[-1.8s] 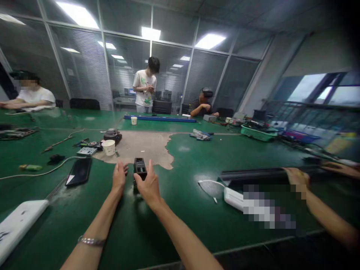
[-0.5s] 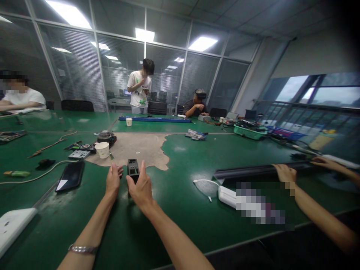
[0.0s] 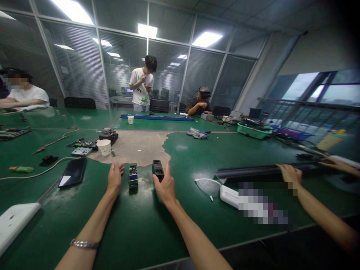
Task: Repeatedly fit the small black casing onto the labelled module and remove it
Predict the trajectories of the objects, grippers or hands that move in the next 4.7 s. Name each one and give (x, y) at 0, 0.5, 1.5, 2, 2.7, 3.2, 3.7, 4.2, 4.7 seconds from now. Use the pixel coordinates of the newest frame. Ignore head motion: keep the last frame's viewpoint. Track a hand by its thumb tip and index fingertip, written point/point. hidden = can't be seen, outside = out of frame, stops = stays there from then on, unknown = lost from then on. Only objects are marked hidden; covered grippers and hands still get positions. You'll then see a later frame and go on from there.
small black casing: (158, 170) (158, 171) (133, 168) (132, 175) (147, 162) (159, 172) (152, 168) (134, 168) (133, 174)
right hand: (157, 176)/(170, 163) (156, 178)/(168, 165) (129, 176)/(143, 159) (129, 187)/(143, 168) (143, 172)/(158, 156) (156, 179)/(168, 164) (150, 174)/(162, 160) (130, 177)/(143, 160) (129, 188)/(144, 167)

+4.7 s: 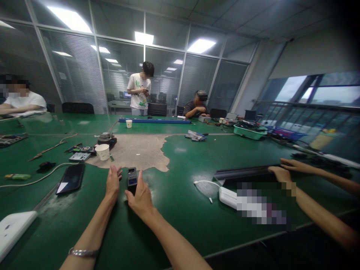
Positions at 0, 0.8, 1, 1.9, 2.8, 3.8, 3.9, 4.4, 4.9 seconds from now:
small black casing: (132, 178) (151, 167) (157, 172) hidden (133, 178) (157, 168) (159, 172) (161, 176) (144, 172)
right hand: (128, 192)/(143, 171) (149, 174)/(161, 159) (156, 178)/(168, 165) unknown

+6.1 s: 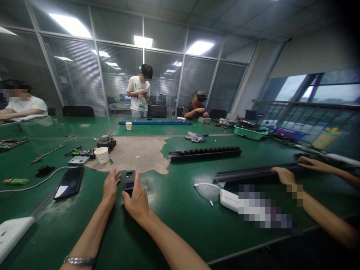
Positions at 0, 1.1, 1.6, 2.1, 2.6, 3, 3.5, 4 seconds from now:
small black casing: (130, 181) (160, 178) (139, 175) (129, 177) (130, 181) (132, 174) (159, 177) (158, 178)
right hand: (125, 193)/(139, 173) (158, 185)/(172, 170) (137, 182)/(152, 165) (125, 187)/(139, 167) (125, 194)/(141, 173) (130, 184)/(146, 166) (157, 184)/(170, 169) (156, 186)/(169, 170)

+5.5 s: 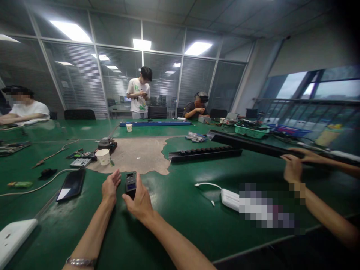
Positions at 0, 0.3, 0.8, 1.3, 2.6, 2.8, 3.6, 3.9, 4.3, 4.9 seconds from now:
small black casing: (131, 184) (131, 182) (132, 175) (158, 178) (133, 178) (130, 180) (130, 185) stops
left hand: (113, 175)/(118, 170) (113, 175)/(119, 170) (109, 172)/(117, 169) (109, 172)/(117, 170) (104, 173)/(117, 170) (104, 173)/(117, 170) (112, 176)/(119, 171) stops
right hand: (126, 196)/(140, 173) (126, 195)/(139, 173) (129, 186)/(143, 166) (156, 186)/(166, 170) (130, 187)/(143, 168) (127, 190)/(139, 170) (127, 197)/(139, 176) stops

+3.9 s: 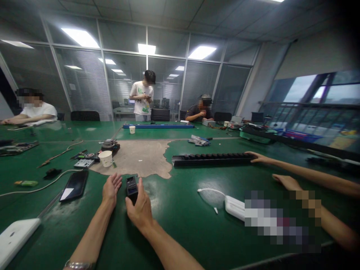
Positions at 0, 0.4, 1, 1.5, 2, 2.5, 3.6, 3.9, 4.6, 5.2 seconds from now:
small black casing: (132, 187) (132, 189) (132, 188) (144, 175) (160, 185) (142, 182) (133, 187) (134, 185) (157, 184) (156, 184)
left hand: (113, 176)/(118, 173) (113, 176)/(119, 173) (112, 176)/(117, 172) (110, 174)/(119, 173) (120, 173)/(125, 173) (108, 175)/(117, 170) (108, 175)/(117, 170) stops
right hand: (130, 200)/(142, 179) (130, 200)/(141, 180) (129, 200)/(141, 180) (142, 186)/(155, 168) (157, 194)/(169, 177) (140, 191)/(155, 171) (128, 202)/(142, 180) (130, 196)/(144, 176) (155, 192)/(167, 177) (153, 191)/(166, 176)

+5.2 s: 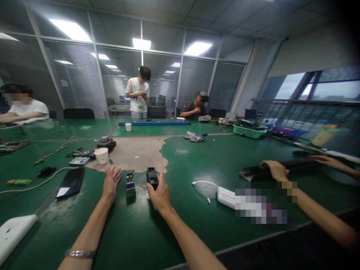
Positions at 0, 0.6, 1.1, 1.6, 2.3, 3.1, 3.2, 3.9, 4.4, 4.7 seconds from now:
small black casing: (152, 178) (131, 177) (130, 182) (129, 180) (153, 176) (153, 178) (151, 176) (130, 178) (130, 181) (129, 181)
right hand: (150, 185)/(161, 170) (127, 185)/(141, 166) (126, 195)/(140, 174) (126, 189)/(141, 171) (151, 183)/(163, 168) (152, 186)/(163, 171) (149, 185)/(161, 170) (126, 187)/(141, 168) (124, 193)/(138, 171) (124, 192)/(137, 173)

